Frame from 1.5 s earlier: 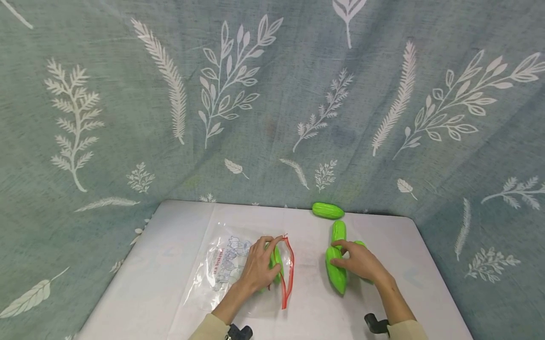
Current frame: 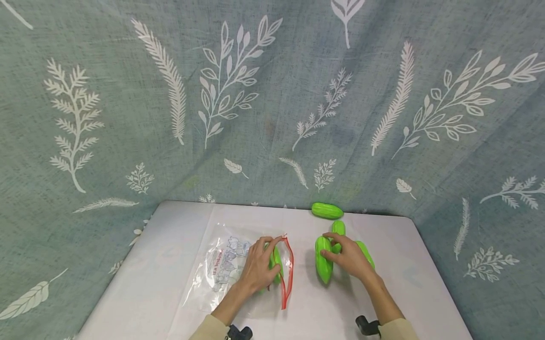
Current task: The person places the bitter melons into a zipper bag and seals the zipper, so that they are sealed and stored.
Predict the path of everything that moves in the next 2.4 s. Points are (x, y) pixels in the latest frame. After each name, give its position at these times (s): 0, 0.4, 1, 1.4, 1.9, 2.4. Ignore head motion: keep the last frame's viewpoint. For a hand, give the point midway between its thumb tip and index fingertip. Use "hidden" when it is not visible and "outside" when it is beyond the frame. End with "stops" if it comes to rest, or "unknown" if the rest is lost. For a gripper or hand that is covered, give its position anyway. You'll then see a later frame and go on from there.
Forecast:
green bitter melon: (324, 260) (320, 259) (316, 258) (312, 257) (307, 256) (306, 256)
right hand: (306, 243) (304, 242) (301, 240) (299, 241) (295, 241) (293, 240)

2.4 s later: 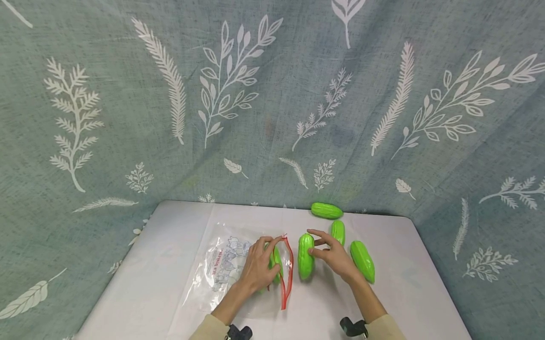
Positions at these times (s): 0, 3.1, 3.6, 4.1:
green bitter melon: (306, 256) (292, 255) (291, 255) (287, 257)
green bitter melon: (274, 263) (247, 263) (246, 263) (242, 266)
right hand: (292, 240) (288, 245) (285, 246) (281, 247)

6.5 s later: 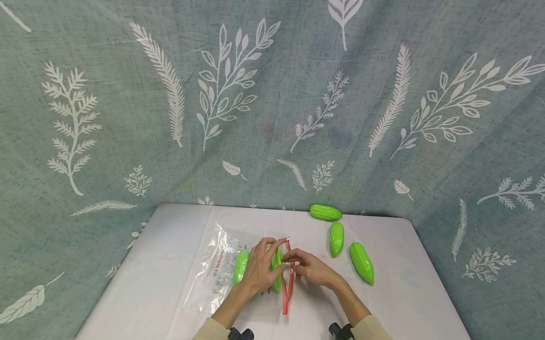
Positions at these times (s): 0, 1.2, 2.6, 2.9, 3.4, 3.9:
right hand: (273, 262) (272, 260) (275, 260) (279, 260) (285, 257) (290, 257)

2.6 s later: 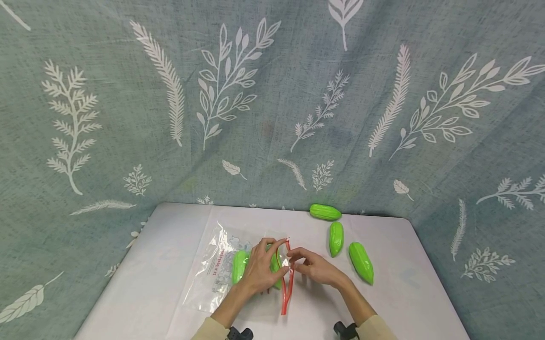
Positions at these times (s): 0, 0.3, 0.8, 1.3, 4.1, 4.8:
right hand: (275, 260) (279, 259) (285, 257) (290, 257) (339, 241) (341, 246)

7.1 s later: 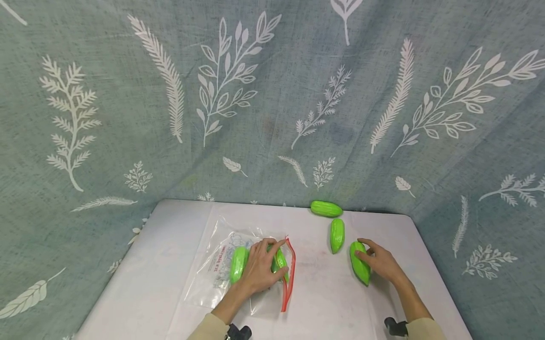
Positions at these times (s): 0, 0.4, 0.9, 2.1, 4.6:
green bitter melon: (359, 263) (359, 262) (359, 261) (358, 254) (339, 255)
right hand: (341, 245) (343, 245) (343, 243) (345, 237) (327, 238)

